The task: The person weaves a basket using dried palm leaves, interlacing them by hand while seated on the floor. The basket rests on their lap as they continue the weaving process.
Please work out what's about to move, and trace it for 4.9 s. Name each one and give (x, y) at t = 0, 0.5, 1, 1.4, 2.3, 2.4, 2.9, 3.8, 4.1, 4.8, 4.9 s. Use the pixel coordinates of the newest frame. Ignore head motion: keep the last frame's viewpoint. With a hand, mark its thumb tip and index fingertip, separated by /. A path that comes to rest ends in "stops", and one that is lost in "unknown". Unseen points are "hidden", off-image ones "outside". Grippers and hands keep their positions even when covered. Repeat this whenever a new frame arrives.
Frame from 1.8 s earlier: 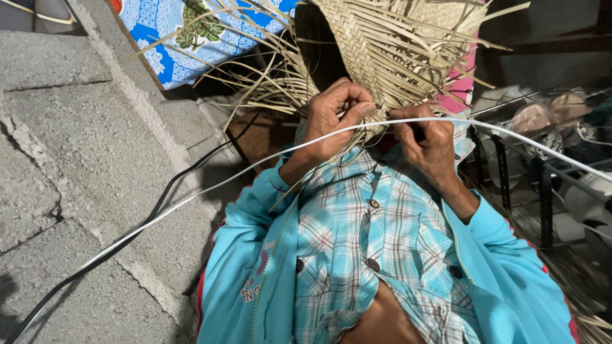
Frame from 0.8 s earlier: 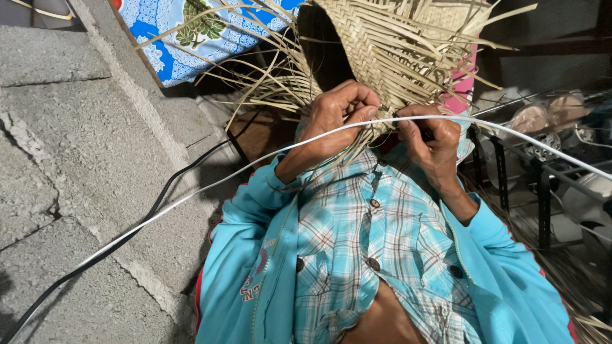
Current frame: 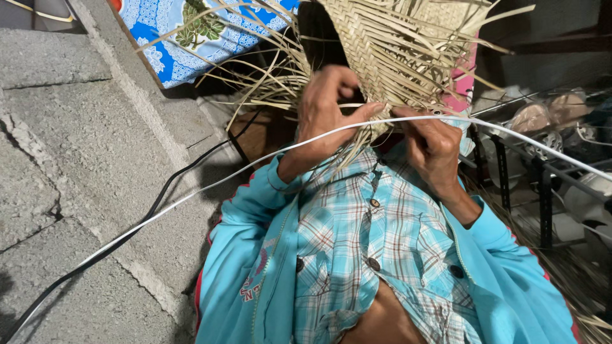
woven palm leaf basket: (387, 50) (379, 59) (379, 63) (383, 61) (383, 63) (381, 64) (382, 61) (387, 60) (388, 58) (383, 53) (383, 54)
thin metal weaving tool: hidden hidden hidden hidden hidden (528, 136) (522, 111) hidden hidden hidden hidden
left hand: (379, 105)/(356, 86) (374, 114)/(372, 114) (375, 117)/(385, 98) (374, 119)/(384, 101) (378, 134)/(383, 114) (380, 135)/(384, 113) (388, 140)/(388, 118) (389, 131)/(391, 119) (382, 128)/(377, 106) (363, 115)/(370, 102) (359, 114)/(369, 103)
right hand: (404, 123)/(398, 108) (411, 145)/(390, 117) (453, 163)/(430, 140) (488, 179)/(470, 154) (450, 140)/(431, 127) (430, 138)/(412, 120) (423, 139)/(402, 120) (401, 138)/(408, 130) (404, 135)/(410, 129) (393, 130)/(396, 123) (390, 129)/(395, 120)

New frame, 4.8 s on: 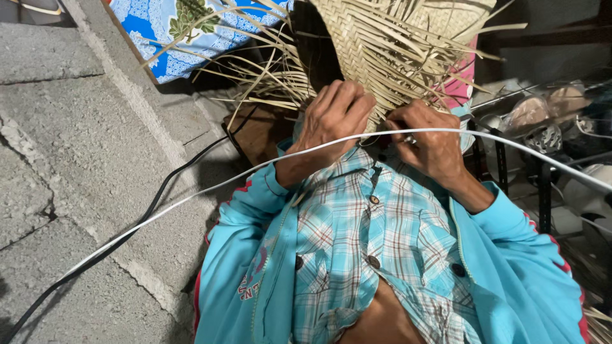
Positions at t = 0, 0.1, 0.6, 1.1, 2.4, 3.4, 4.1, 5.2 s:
left hand: (363, 114)/(370, 100) (358, 112)/(369, 101) (370, 111)/(362, 98) (366, 108)/(366, 103) (360, 107)/(363, 100) (364, 115)/(364, 115) (368, 124)/(359, 120) (364, 139)/(363, 138)
right hand: (393, 128)/(396, 121) (391, 126)/(395, 118) (388, 116)/(396, 115) (385, 121)/(392, 116) (379, 120)/(389, 116) (385, 120)/(390, 114) (384, 122)/(390, 119) (376, 130)/(382, 119)

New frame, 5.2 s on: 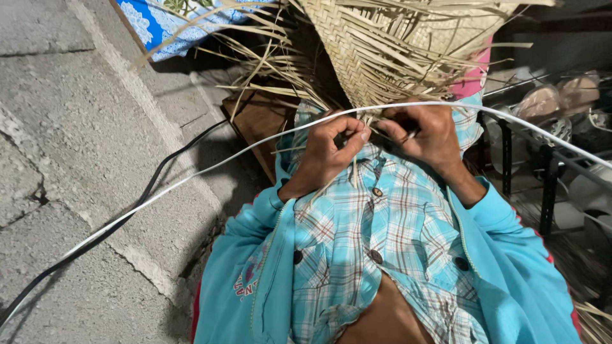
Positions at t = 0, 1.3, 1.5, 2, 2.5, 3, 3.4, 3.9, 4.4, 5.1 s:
left hand: (365, 134)/(364, 133) (366, 131)/(363, 132) (364, 130)/(364, 133) (361, 128)/(364, 131) (366, 126)/(367, 130) (365, 130)/(369, 131) (356, 118)/(367, 118) (367, 113)/(368, 106) (383, 122)/(378, 93) (376, 108)/(382, 94)
right hand: (378, 125)/(384, 114) (379, 131)/(384, 122) (381, 132)/(386, 127) (381, 133)/(386, 128) (380, 131)/(385, 127) (381, 130)/(378, 118) (380, 131)/(377, 124) (387, 120)/(390, 109) (389, 113)/(396, 108) (408, 115)/(414, 116)

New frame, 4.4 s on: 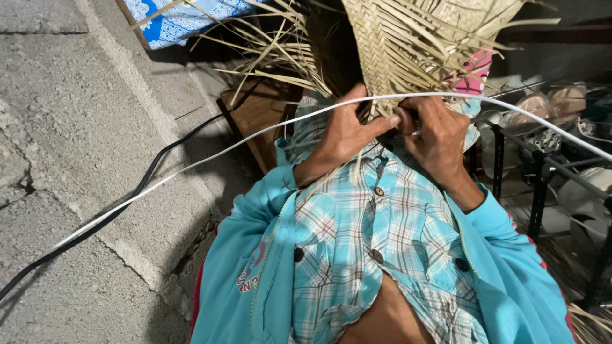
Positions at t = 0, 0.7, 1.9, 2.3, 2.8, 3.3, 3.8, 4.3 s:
woven palm leaf basket: (400, 46) (400, 46) (399, 48) (399, 53) (393, 61) (371, 76) (372, 81) (395, 84)
thin metal weaving tool: hidden hidden hidden hidden (541, 75) (587, 106) outside hidden
left hand: (393, 118)/(389, 88) (389, 103)/(395, 88) (390, 103)/(398, 102) (402, 124)/(395, 135) (400, 125)/(398, 125) (391, 119)/(398, 117) (367, 113)/(374, 120) (386, 123)/(400, 123)
right hand: (400, 109)/(408, 104) (418, 112)/(424, 114) (545, 60)/(544, 60) (515, 26)/(517, 19) (460, 38)/(463, 33) (412, 6)/(402, 6) (537, 89)/(526, 67) (454, 144)/(429, 133)

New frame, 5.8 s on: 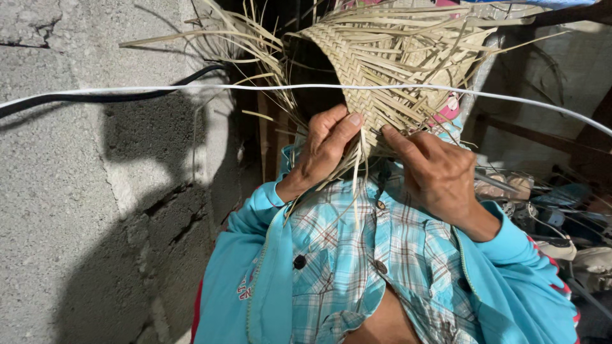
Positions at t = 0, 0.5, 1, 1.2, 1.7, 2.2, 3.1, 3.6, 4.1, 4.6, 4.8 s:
woven palm leaf basket: (381, 76) (381, 74) (382, 75) (381, 72) (380, 70) (379, 69) (374, 72) (370, 72) (366, 69) (365, 65) (367, 64)
thin metal weaving tool: (490, 181) (496, 179) (498, 180) (491, 179) (467, 171) (466, 160) (463, 160) (460, 161) (454, 158) hidden hidden
left hand: (358, 117)/(373, 119) (360, 118)/(373, 116) (362, 120)/(375, 119) (358, 118)/(372, 116) (357, 116)/(373, 117) (358, 116)/(361, 112) (356, 151)/(351, 149) (347, 131)/(346, 124) (348, 129)/(344, 122) stops
right hand: (410, 158)/(386, 129) (413, 163)/(385, 130) (411, 159)/(389, 128) (406, 156)/(386, 125) (398, 148)/(386, 125) (394, 133)/(392, 124) (389, 142)/(386, 132) (381, 140)/(382, 133) (381, 135)/(381, 131) stops

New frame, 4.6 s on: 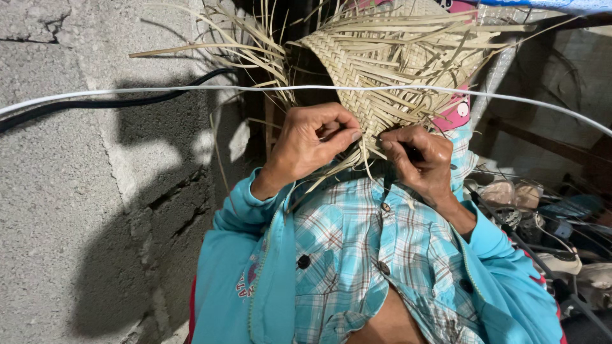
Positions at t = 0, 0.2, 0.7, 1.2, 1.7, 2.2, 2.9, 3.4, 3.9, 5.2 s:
woven palm leaf basket: (381, 75) (382, 74) (387, 72) (388, 73) (389, 70) (385, 73) (387, 81) (390, 84) stops
left hand: (358, 133)/(357, 129) (358, 133)/(356, 129) (357, 129)/(352, 129) (360, 128)/(352, 129) (374, 125)/(351, 122) (350, 140)/(348, 118) (365, 135)/(369, 129) (371, 144)/(370, 131) (355, 141)/(352, 136) (371, 144)/(374, 137)
right hand: (389, 142)/(387, 138) (387, 142)/(386, 139) (384, 137)/(386, 138) (386, 138)/(386, 138) (382, 144)/(381, 134) (391, 143)/(387, 128) (404, 161)/(387, 137) (438, 181)/(420, 153) (439, 179)/(420, 150) (454, 208)/(443, 168)

